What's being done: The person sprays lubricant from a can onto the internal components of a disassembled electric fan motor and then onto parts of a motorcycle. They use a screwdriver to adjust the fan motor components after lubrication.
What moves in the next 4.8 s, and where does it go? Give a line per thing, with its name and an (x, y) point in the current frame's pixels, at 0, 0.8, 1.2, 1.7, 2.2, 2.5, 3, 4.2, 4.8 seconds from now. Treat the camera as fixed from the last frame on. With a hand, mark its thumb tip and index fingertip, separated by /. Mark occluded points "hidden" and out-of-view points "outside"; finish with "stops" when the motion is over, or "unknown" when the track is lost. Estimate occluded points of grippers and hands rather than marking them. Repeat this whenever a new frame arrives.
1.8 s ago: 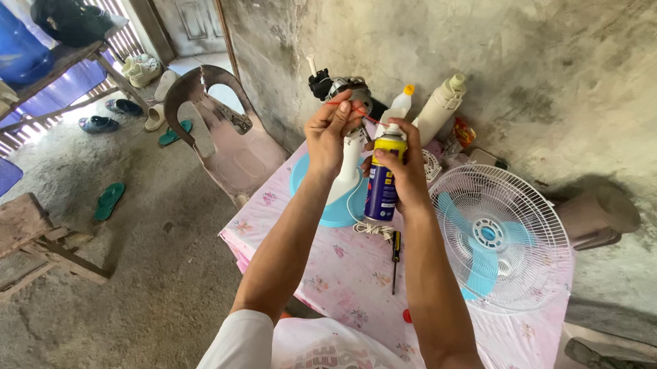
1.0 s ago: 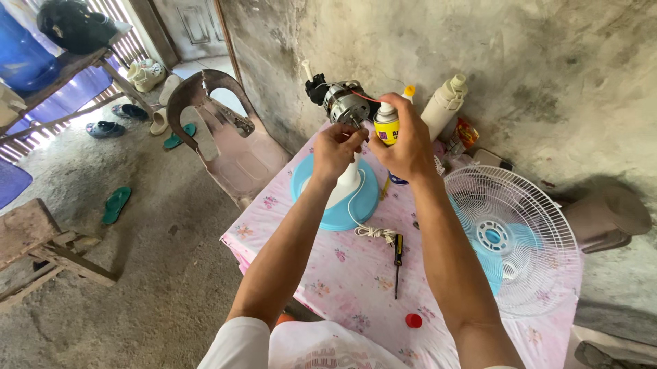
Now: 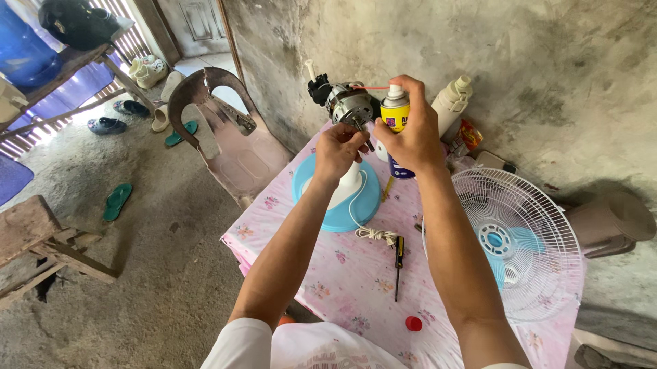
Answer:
yellow and purple spray can with red straw: (398, 134) (399, 130) (394, 131) (402, 131) (420, 132) (446, 139) (380, 173) (349, 170) (374, 183)
left hand: (364, 133)/(364, 136) (364, 133)/(364, 136) (365, 134)/(363, 138) (365, 135)/(363, 138) (360, 138)/(357, 143) (351, 143)/(345, 149) (346, 142)/(337, 132) (333, 146)/(333, 140) (351, 154)/(349, 145)
right hand: (378, 119)/(395, 81) (380, 115)/(393, 75) (373, 115)/(386, 75) (382, 117)/(397, 78) (400, 113)/(421, 72) (427, 118)/(465, 81) (360, 167)/(382, 140) (342, 163)/(352, 136) (363, 168)/(389, 152)

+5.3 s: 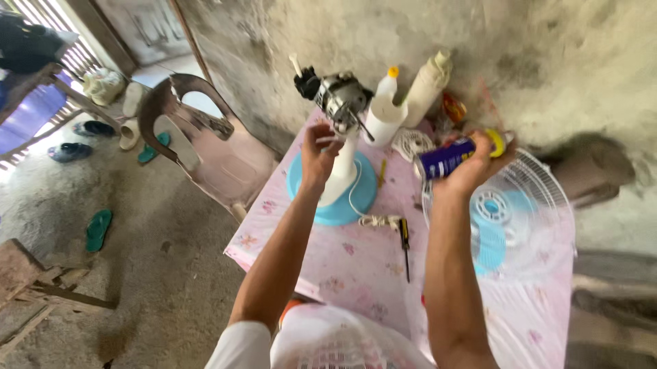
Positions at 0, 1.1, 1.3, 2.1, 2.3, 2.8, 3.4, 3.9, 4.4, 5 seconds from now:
yellow and purple spray can with red straw: (460, 155) (414, 173) (417, 176) (405, 173) (403, 175) (406, 179) (402, 178) (398, 166) (387, 165) (383, 168)
exposed metal fan motor head: (340, 98) (366, 114) (372, 109) (371, 107) (372, 107) (372, 106) (372, 106) (369, 101) stops
left hand: (341, 144)/(330, 130) (348, 132)/(333, 88) (356, 125)/(341, 82) (352, 125)/(338, 87) stops
right hand: (464, 137)/(473, 133) (404, 151)/(432, 124) (405, 154)/(437, 129) (390, 156)/(416, 134) (387, 158)/(413, 135) (389, 163)/(415, 141) (386, 163)/(410, 141) (383, 154)/(410, 132) (375, 154)/(395, 132) (371, 159)/(389, 136)

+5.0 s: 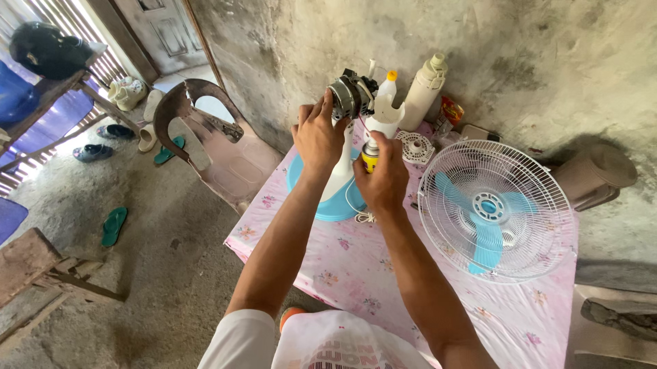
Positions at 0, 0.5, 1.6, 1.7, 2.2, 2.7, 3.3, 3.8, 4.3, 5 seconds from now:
yellow and purple spray can with red straw: (371, 164) (378, 136) (366, 169) (365, 168) (364, 166) (368, 162) (359, 158) (354, 150) (358, 154) (406, 176)
left hand: (347, 124)/(330, 91) (347, 126)/(328, 92) (326, 117)/(327, 111) (328, 118)/(329, 113) (331, 119)/(331, 115) (331, 121)/(332, 115) (332, 121)/(332, 116) (333, 122)/(334, 118) (335, 126)/(334, 114) (345, 153)/(341, 151)
right hand: (361, 156)/(376, 133) (366, 132)/(381, 99) (354, 163)/(368, 135) (354, 161)/(367, 135) (353, 159)/(366, 134) (357, 152)/(373, 128) (348, 149)/(363, 123) (343, 142)/(357, 115) (347, 146)/(361, 120) (395, 161)/(412, 134)

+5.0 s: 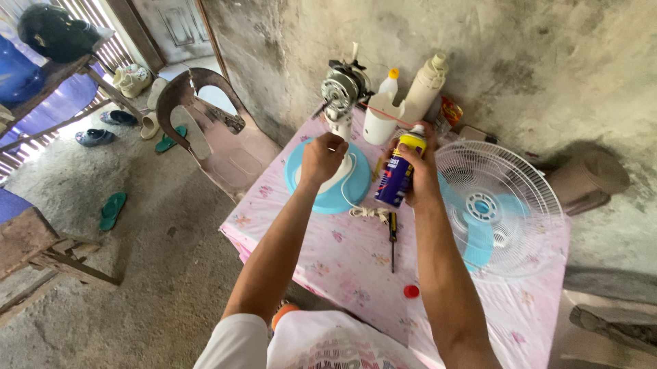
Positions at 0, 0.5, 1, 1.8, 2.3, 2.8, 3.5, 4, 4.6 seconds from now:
yellow and purple spray can with red straw: (401, 167) (423, 184) (394, 225) (384, 323) outside outside hidden hidden hidden
left hand: (343, 143)/(339, 142) (350, 159)/(346, 159) (385, 187)/(388, 191) (413, 285)/(418, 288) outside outside unknown
right hand: (391, 152)/(409, 127) (421, 174)/(421, 174) (394, 205)/(400, 193) (399, 310)/(418, 307) outside outside unknown

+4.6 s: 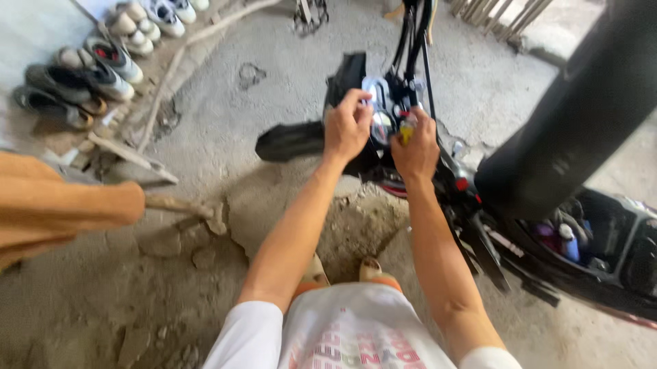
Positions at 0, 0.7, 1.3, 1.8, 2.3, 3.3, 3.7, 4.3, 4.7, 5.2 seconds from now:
yellow and purple spray can with red straw: (407, 135) (423, 125) (421, 124) (415, 129) (413, 132) (404, 128) (400, 131) stops
left hand: (369, 105)/(369, 97) (399, 80)/(400, 72) (401, 81)/(402, 72) (395, 83)/(395, 74) (389, 90)/(389, 81) (386, 112)/(391, 109) (381, 121)/(383, 117) (385, 99)/(389, 97) (386, 96)/(391, 96) (383, 108)/(390, 106)
right hand: (398, 137)/(415, 111) (415, 128)/(430, 101) (414, 125)/(429, 99) (407, 131)/(423, 106) (405, 132)/(422, 108) (393, 132)/(414, 107) (390, 137)/(410, 111) stops

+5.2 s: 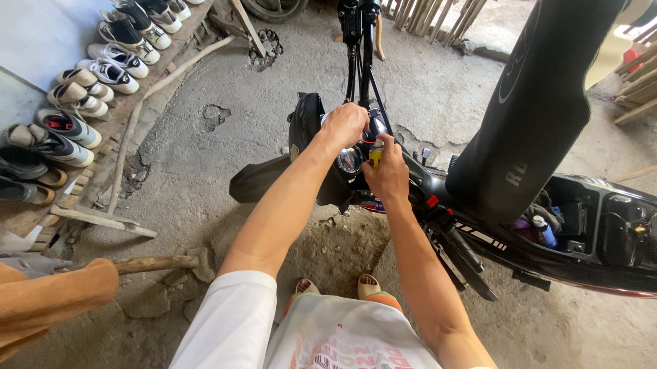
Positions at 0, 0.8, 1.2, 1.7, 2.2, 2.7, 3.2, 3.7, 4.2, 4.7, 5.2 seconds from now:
yellow and purple spray can with red straw: (376, 156) (379, 165) (387, 174) (381, 178) (476, 275) outside outside outside outside outside outside
left hand: (358, 131)/(364, 128) (347, 136)/(348, 135) (347, 143)/(351, 140) (353, 129)/(359, 122) (454, 193)/(455, 195) outside outside outside outside outside outside
right hand: (365, 163)/(381, 136) (370, 167)/(387, 142) (375, 169)/(399, 149) (368, 171)/(397, 146) (471, 256)/(521, 240) outside outside outside outside outside outside

